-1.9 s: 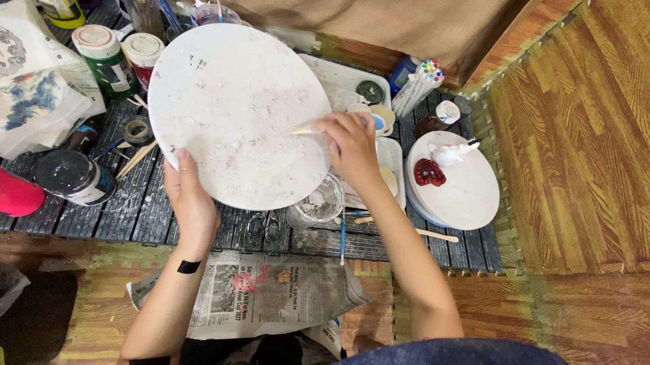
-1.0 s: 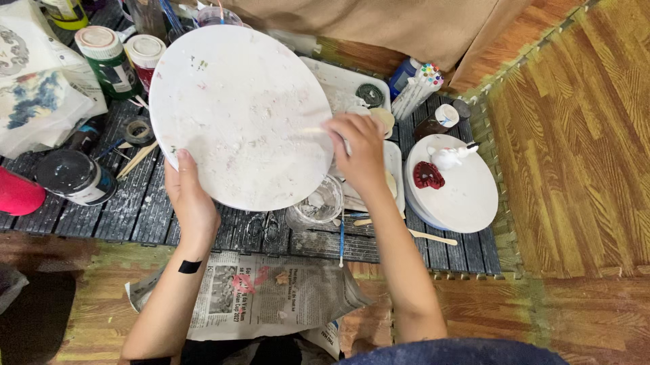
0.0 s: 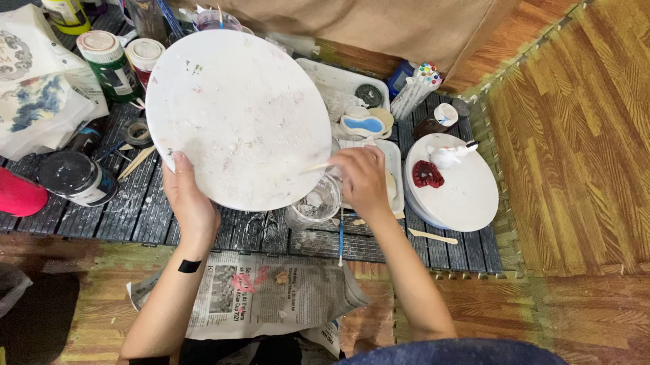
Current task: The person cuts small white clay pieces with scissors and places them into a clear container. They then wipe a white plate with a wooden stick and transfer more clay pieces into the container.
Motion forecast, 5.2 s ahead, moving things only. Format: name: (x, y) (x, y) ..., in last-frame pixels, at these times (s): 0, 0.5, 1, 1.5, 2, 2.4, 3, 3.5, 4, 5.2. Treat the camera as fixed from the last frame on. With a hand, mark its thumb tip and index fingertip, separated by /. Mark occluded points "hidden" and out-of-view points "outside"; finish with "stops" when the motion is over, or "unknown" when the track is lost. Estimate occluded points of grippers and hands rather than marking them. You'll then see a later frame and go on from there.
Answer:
wooden sculpting stick: (325, 166) (334, 121) (292, 162) (260, 185) (265, 154) (303, 135) (289, 157) (316, 177) (318, 134) (321, 186)
left hand: (177, 155)/(183, 133) (177, 156)/(182, 133) (174, 157)/(181, 135) (175, 164)/(179, 140) (176, 171)/(181, 150) (172, 164)/(179, 144) (174, 163)/(181, 142) (173, 162)/(180, 140) (174, 161)/(182, 139) (169, 165)/(179, 143)
right hand: (342, 166)/(333, 160) (336, 126)/(339, 114) (294, 157)/(283, 136) (271, 199)/(256, 181) (277, 166)/(271, 155) (320, 148)/(310, 133) (309, 156)/(293, 152) (331, 180)/(320, 175) (330, 139)/(320, 134) (339, 187)/(328, 179)

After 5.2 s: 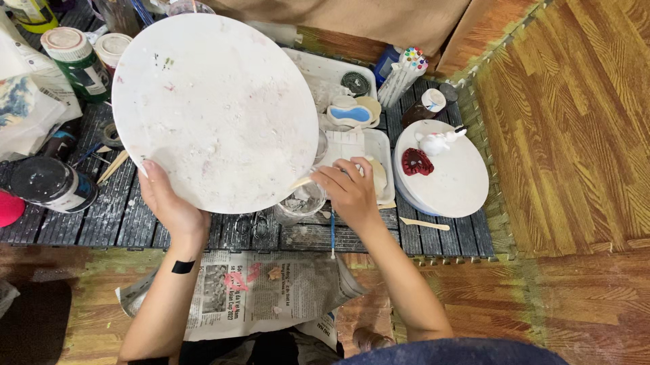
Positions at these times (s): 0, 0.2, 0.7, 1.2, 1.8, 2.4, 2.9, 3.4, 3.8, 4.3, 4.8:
large white round plate: (215, 114) (216, 113) (221, 116) (215, 115) (216, 112) (168, 114) (159, 213) (191, 217) (191, 208) stops
wooden sculpting stick: (309, 180) (315, 181) (297, 120) (301, 155) (318, 181) (349, 180) (345, 196) (340, 208) (338, 212) (346, 214) (350, 217)
small clear dropper bottle: hidden hidden hidden hidden hidden hidden (268, 114) (268, 114) (268, 114) (268, 114) (251, 104)
left hand: (145, 166)/(157, 141) (144, 164)/(154, 141) (150, 164)/(159, 141) (141, 164)/(151, 139) (138, 158)/(150, 132) (83, 178)/(96, 144) (61, 265)/(80, 243) (107, 249)/(128, 232) (113, 229)/(121, 227) (235, 156)/(231, 132) (244, 91)/(244, 79)
right hand: (327, 180)/(315, 173) (327, 184)/(318, 174) (321, 125)/(306, 118) (320, 158)/(305, 149) (335, 180)/(320, 175) (359, 185)/(351, 175) (346, 205)/(347, 191) (342, 219)/(340, 209) (337, 221)/(335, 211) (345, 222)/(345, 213) (350, 223)/(349, 213)

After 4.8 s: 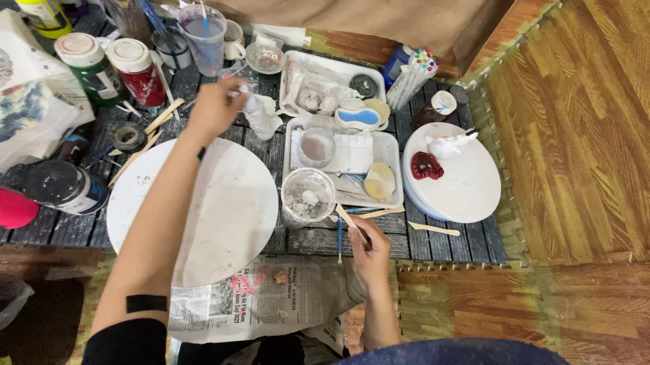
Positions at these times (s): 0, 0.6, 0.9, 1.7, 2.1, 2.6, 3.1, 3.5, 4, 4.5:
wooden sculpting stick: (350, 222) (340, 230) (287, 248) (145, 180) (175, 247) (123, 207) (181, 241) (206, 143) (205, 207) (226, 154)
small clear dropper bottle: (254, 109) (194, 111) stops
left hand: (245, 97)/(245, 85) (197, 101)/(175, 89) (134, 232)/(116, 221) (118, 251)/(102, 232) (98, 253)/(97, 231) (85, 245)/(101, 219) (91, 232)/(103, 209) (195, 264)/(123, 231) (208, 274)/(131, 233) (209, 275)/(142, 233)
right hand: (349, 228)/(349, 218) (340, 236)/(340, 225) (292, 253)/(285, 243) (163, 185)/(138, 176) (203, 245)/(182, 238) (138, 207)/(119, 205) (201, 236)/(179, 238) (214, 144)/(212, 142) (220, 222)/(208, 205) (234, 163)/(231, 154)

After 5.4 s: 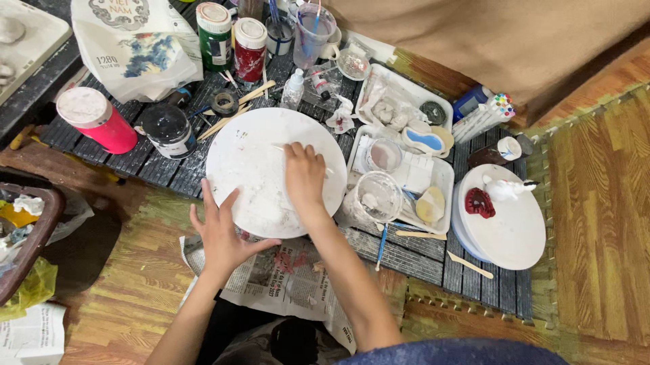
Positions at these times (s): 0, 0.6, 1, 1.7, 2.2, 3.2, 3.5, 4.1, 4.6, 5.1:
wooden sculpting stick: (287, 149) (288, 190) (285, 188) (294, 207) (300, 210) (293, 201) (296, 164) (295, 186) (289, 133) (313, 201)
left hand: (279, 244)/(235, 191) (279, 240)/(240, 189) (277, 244)/(223, 187) (252, 211)/(248, 207) (254, 209)/(254, 203) (278, 248)/(255, 185) (279, 251)/(251, 186) (277, 244)/(238, 186) stops
right hand: (293, 162)/(288, 150) (299, 201)/(290, 187) (275, 200)/(262, 187) (308, 214)/(296, 202) (314, 219)/(308, 204) (299, 222)/(298, 200) (302, 190)/(300, 166) (281, 197)/(272, 180) (295, 143)/(290, 133) (297, 206)/(291, 187)

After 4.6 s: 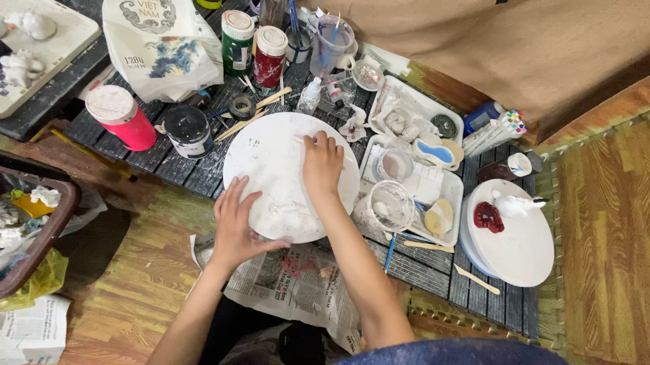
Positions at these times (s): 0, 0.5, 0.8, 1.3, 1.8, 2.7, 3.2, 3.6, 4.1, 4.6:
large white round plate: (291, 177) (291, 178) (291, 176) (291, 177) (292, 178) (297, 174) (294, 176) (290, 168) (290, 133) (361, 99)
wooden sculpting stick: (307, 140) (326, 208) (313, 190) (312, 189) (290, 193) (315, 199) (333, 204) (405, 214) (421, 214) (419, 211)
left hand: (290, 246)/(258, 193) (291, 247)/(255, 192) (290, 246)/(255, 192) (286, 247)/(249, 185) (283, 242)/(233, 184) (278, 243)/(228, 175) (247, 189)/(244, 180) (246, 187)/(253, 181) (234, 162)/(244, 152) (323, 147)/(328, 136)
right hand: (312, 150)/(307, 140) (311, 212)/(306, 193) (323, 199)/(309, 186) (293, 212)/(284, 204) (290, 204)/(280, 195) (307, 221)/(302, 220) (345, 209)/(332, 196) (403, 220)/(408, 207) (420, 221)/(420, 210) (422, 219)/(427, 209)

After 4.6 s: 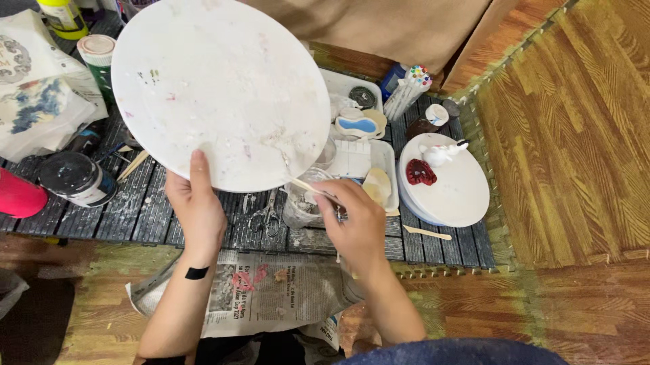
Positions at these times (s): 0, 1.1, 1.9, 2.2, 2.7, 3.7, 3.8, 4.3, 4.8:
large white round plate: (221, 93) (226, 112) (228, 116) stops
wooden sculpting stick: (313, 190) (314, 191) (312, 160) (321, 180) (316, 153) (329, 173) (318, 158) (315, 172) (335, 156)
left hand: (196, 155)/(202, 141) (236, 189)/(227, 177) (237, 193)/(228, 182) (237, 192)/(229, 182) (237, 192)/(231, 180) (237, 190)/(230, 180) (237, 192)/(230, 180) (232, 192)/(226, 182) (230, 192)/(226, 182)
right hand: (319, 197)/(320, 185) (322, 198)/(321, 187) (327, 167)/(319, 159) (338, 191)/(329, 180) (328, 157)/(323, 149) (347, 172)/(338, 170) (338, 156)/(328, 152) (335, 173)/(319, 170) (347, 165)/(341, 156)

